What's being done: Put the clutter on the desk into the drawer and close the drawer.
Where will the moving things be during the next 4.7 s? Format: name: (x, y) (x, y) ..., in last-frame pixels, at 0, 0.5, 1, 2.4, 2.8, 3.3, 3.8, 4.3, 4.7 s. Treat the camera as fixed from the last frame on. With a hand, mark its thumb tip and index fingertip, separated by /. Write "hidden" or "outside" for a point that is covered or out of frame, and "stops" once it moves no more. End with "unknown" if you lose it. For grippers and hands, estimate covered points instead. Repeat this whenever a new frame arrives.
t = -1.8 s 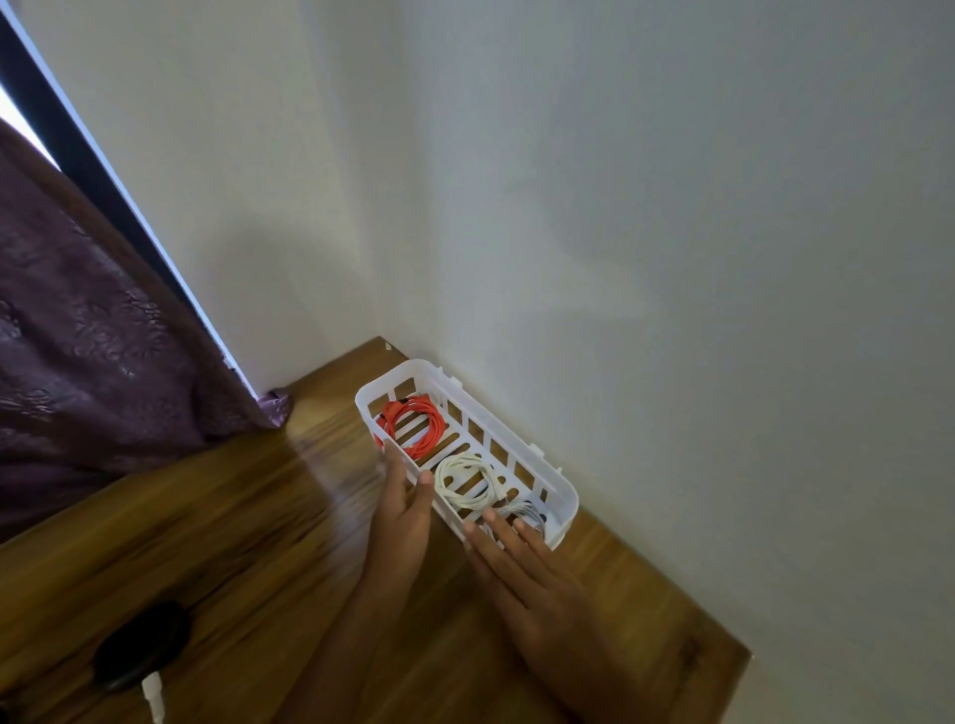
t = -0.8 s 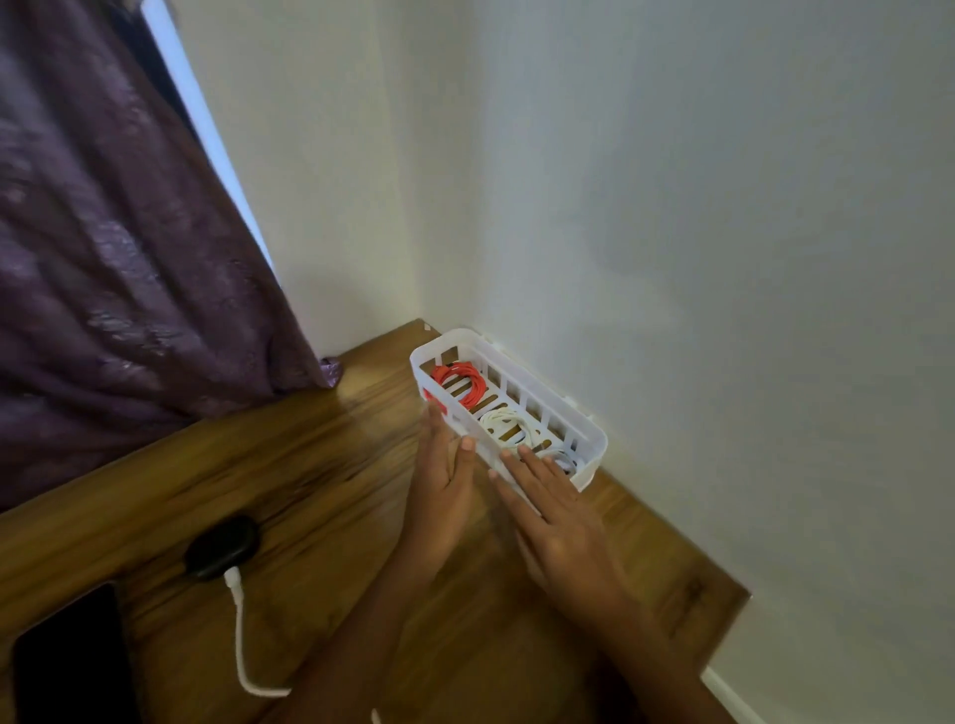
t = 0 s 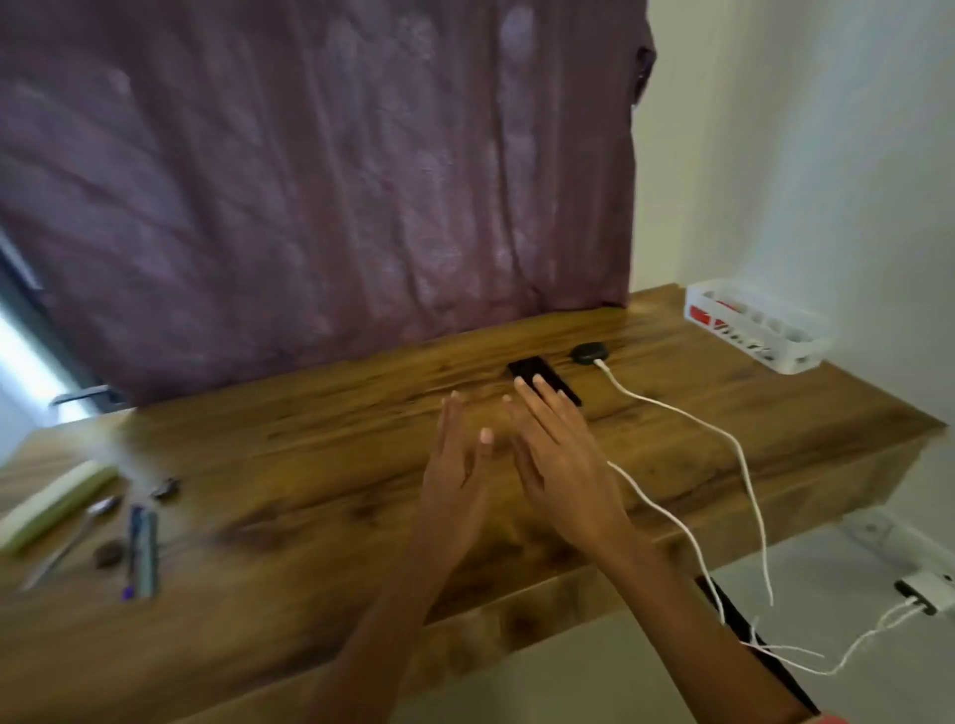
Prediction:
wooden desk drawer: (433, 649) (433, 649) (433, 649) outside outside outside outside stops
left hand: (476, 431)/(445, 389) (186, 635)/(255, 614) outside outside outside outside unknown
right hand: (511, 442)/(502, 401) (316, 626)/(317, 607) (402, 703)/outside outside outside outside outside outside (31, 606)/(39, 619)

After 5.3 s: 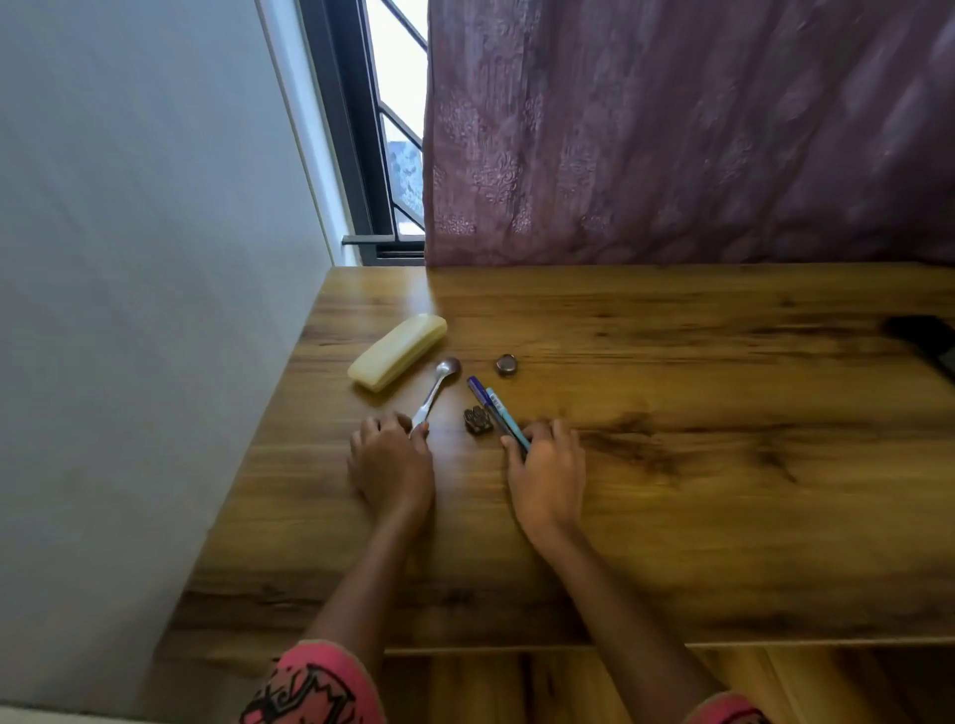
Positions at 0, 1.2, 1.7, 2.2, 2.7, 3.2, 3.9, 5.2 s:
metal spoon: (434, 393) outside outside outside outside outside hidden outside
light blue pen: (507, 418) outside outside outside outside stops
dark blue capped pen: (488, 406) outside outside outside stops
small dark hair clip: (477, 421) (477, 421) (477, 421) (477, 421) (477, 421) (477, 421) (477, 421) (490, 577)
small round metal object: (506, 364) (506, 364) (506, 364) (506, 364) (506, 364) (506, 364) (506, 364) (601, 522)
left hand: (420, 420)/(401, 420) outside outside outside outside outside (498, 438)/(465, 407) (514, 579)/(483, 545)
right hand: (513, 428)/(526, 421) outside outside outside outside outside (529, 413)/(534, 384) (592, 526)/(593, 494)

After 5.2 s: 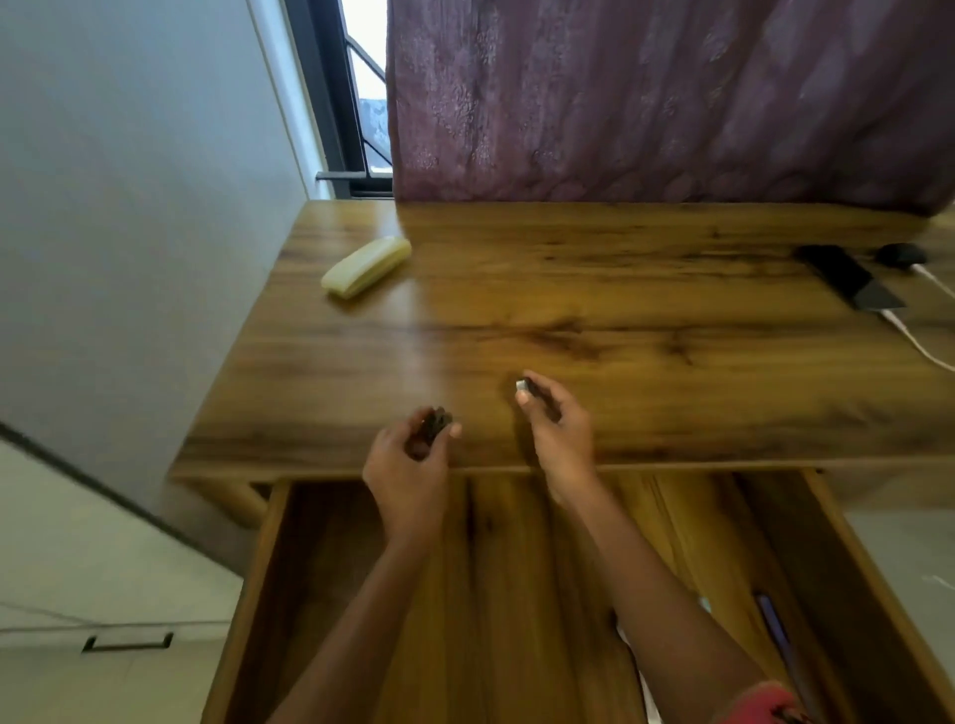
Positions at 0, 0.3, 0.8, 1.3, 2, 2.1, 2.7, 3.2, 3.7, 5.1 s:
wooden desk drawer: (537, 612) (537, 612) (537, 612) (537, 612) (537, 612) (537, 612) (537, 612) (537, 612) (537, 612) (536, 562)
small dark hair clip: (434, 425) (477, 650) (485, 705) (484, 701) hidden hidden hidden hidden hidden (479, 525)
small round metal object: (527, 388) (557, 626) outside outside hidden hidden hidden hidden outside outside
pale yellow case: (366, 266) (366, 266) (366, 266) (366, 266) (366, 266) (366, 266) (371, 277) (371, 379) (385, 662) (382, 510)
left hand: (453, 427)/(430, 405) (497, 683)/(474, 643) outside/(485, 692) outside/(476, 686) (380, 358)/(358, 332) (378, 330)/(339, 301) (367, 294)/(329, 271) (383, 419)/(330, 407) outside outside
right hand: (519, 392)/(523, 371) (542, 653)/(548, 601) outside/(562, 672) outside/(559, 669) (411, 353)/(410, 328) (394, 325)/(400, 293) (397, 305)/(405, 300) (404, 369)/(400, 370) outside/(413, 681) outside

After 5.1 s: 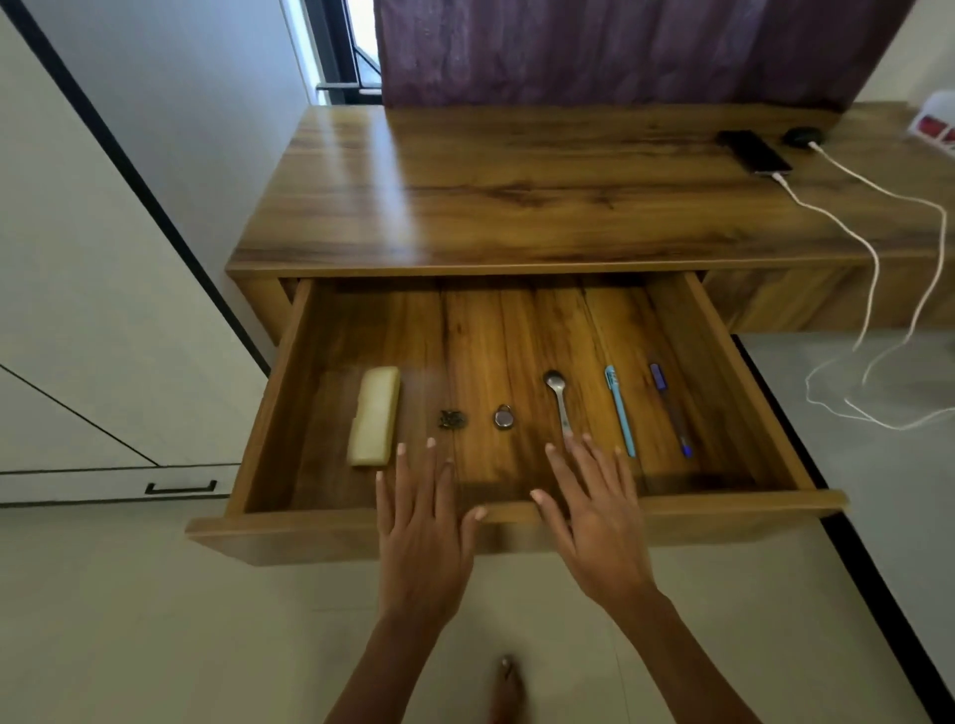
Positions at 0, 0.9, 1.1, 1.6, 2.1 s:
wooden desk drawer: (510, 418) (503, 381) (500, 373) (492, 373) (484, 382)
left hand: (476, 502)/(445, 467) (487, 460)/(450, 377) (481, 415)/(448, 335) (475, 328)/(440, 278) (480, 317)/(441, 264)
right hand: (541, 486)/(551, 445) (521, 408)/(553, 349) (518, 361)/(543, 310) (511, 291)/(527, 268) (501, 302)/(529, 255)

